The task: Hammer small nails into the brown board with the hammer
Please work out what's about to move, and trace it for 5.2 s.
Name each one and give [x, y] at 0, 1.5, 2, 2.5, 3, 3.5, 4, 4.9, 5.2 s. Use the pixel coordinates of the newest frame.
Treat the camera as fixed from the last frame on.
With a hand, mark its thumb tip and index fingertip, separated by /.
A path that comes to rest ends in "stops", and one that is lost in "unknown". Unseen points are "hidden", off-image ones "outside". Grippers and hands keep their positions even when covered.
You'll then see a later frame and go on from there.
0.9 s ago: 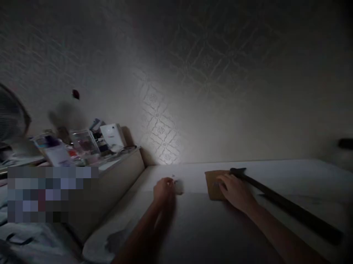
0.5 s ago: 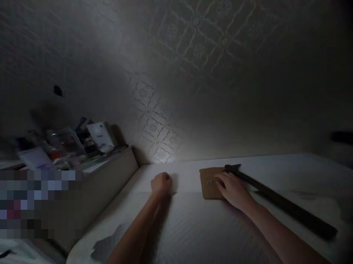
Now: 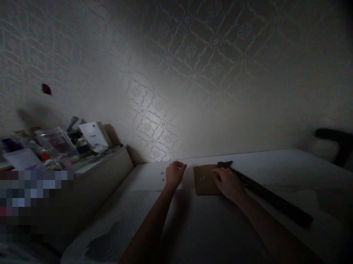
dark long-handled hammer: [258, 188] [258, 188] [260, 188] [260, 187] [246, 173] stops
small metal nail: [186, 166] hidden [208, 175] [208, 174] hidden hidden hidden hidden hidden
right hand: [216, 175]/[212, 173] [217, 176]/[213, 175] [234, 173]/[234, 169] [238, 175]/[239, 175] [233, 171]/[226, 166] [229, 174]/[219, 167] stops

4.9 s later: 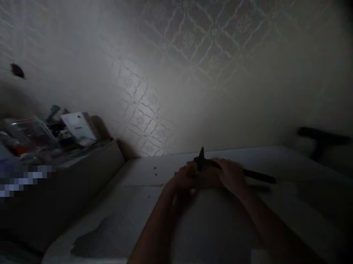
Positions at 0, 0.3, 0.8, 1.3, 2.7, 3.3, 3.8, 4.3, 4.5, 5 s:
dark long-handled hammer: [234, 169] [235, 169] [235, 170] [235, 170] [238, 177] [248, 183] stops
small metal nail: [156, 175] [156, 175] [156, 175] [156, 175] [156, 175] hidden hidden [194, 165] [196, 166] [201, 168]
left hand: [201, 182]/[194, 169] [202, 187]/[191, 167] [202, 187]/[193, 168] [202, 188]/[196, 169] [204, 187]/[197, 170] [161, 172]/[162, 170] [158, 174]/[159, 172] [195, 167]/[195, 166] [201, 168]/[198, 165] [203, 168]/[199, 164]
right hand: [220, 169]/[211, 161] [220, 169]/[212, 161] [220, 169]/[211, 161] [220, 169]/[211, 162] [220, 168]/[216, 163] [227, 169]/[227, 166] [218, 167]/[214, 166] [202, 172]/[200, 169] [201, 172]/[200, 171] [203, 169]/[202, 170]

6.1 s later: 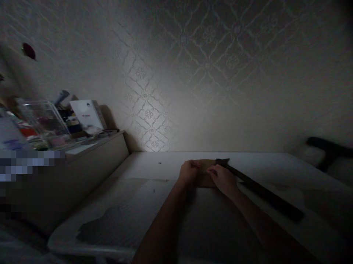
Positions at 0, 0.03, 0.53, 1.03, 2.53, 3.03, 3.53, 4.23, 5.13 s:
dark long-handled hammer: [254, 186] [254, 186] [254, 186] [254, 186] [253, 184] [247, 175] [241, 175] stops
left hand: [196, 170]/[202, 168] [196, 170]/[201, 168] [195, 171]/[202, 168] [197, 171]/[203, 168] [206, 189]/[199, 170] [200, 182]/[195, 170] unknown
right hand: [209, 171]/[207, 173] [209, 171]/[207, 173] [209, 172]/[206, 173] [210, 172]/[205, 172] [237, 177]/[237, 176] [229, 168]/[228, 164] [224, 170]/[217, 161] stops

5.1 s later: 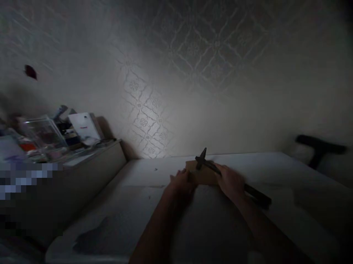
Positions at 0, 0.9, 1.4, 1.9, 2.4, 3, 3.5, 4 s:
dark long-handled hammer: [232, 179] [231, 180] [232, 179] [232, 177] [230, 176] [231, 177] [241, 182] [241, 185]
left hand: [197, 186]/[190, 173] [197, 186]/[191, 172] [197, 186]/[191, 172] [198, 186]/[191, 172] [197, 186]/[191, 172] [198, 186]/[192, 172] [200, 186]/[193, 173] [168, 170]/[160, 165]
right hand: [218, 172]/[213, 164] [217, 173]/[213, 165] [217, 172]/[213, 164] [218, 172]/[212, 163] [219, 173]/[210, 163] [217, 172]/[211, 163] [227, 174]/[226, 171] [228, 174]/[229, 171]

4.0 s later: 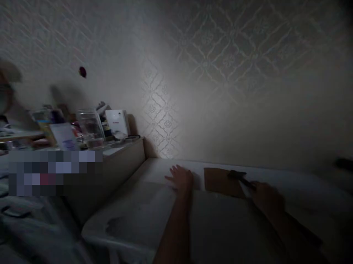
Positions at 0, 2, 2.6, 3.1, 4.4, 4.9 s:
small metal nail: hidden [204, 171] [217, 175] [220, 176] [216, 177] [217, 177]
left hand: [187, 172]/[178, 166] [207, 170]/[208, 170] [220, 174]/[217, 173] unknown
right hand: [251, 187]/[250, 184] [261, 178]/[250, 172] [221, 175]/[218, 175] [222, 175]/[220, 176] [227, 180]/[223, 183] [226, 180]/[223, 182]

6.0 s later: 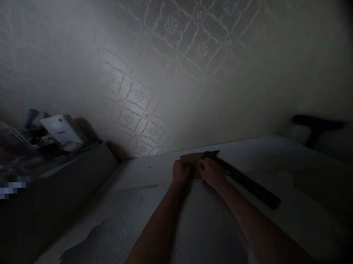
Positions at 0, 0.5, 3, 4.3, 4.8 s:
dark long-handled hammer: [239, 176] [239, 176] [228, 165] [222, 162] [222, 163]
right hand: [200, 165]/[198, 168] [200, 165]/[198, 168] [214, 162]/[208, 156] [210, 161]/[202, 157] [210, 161]/[203, 156]

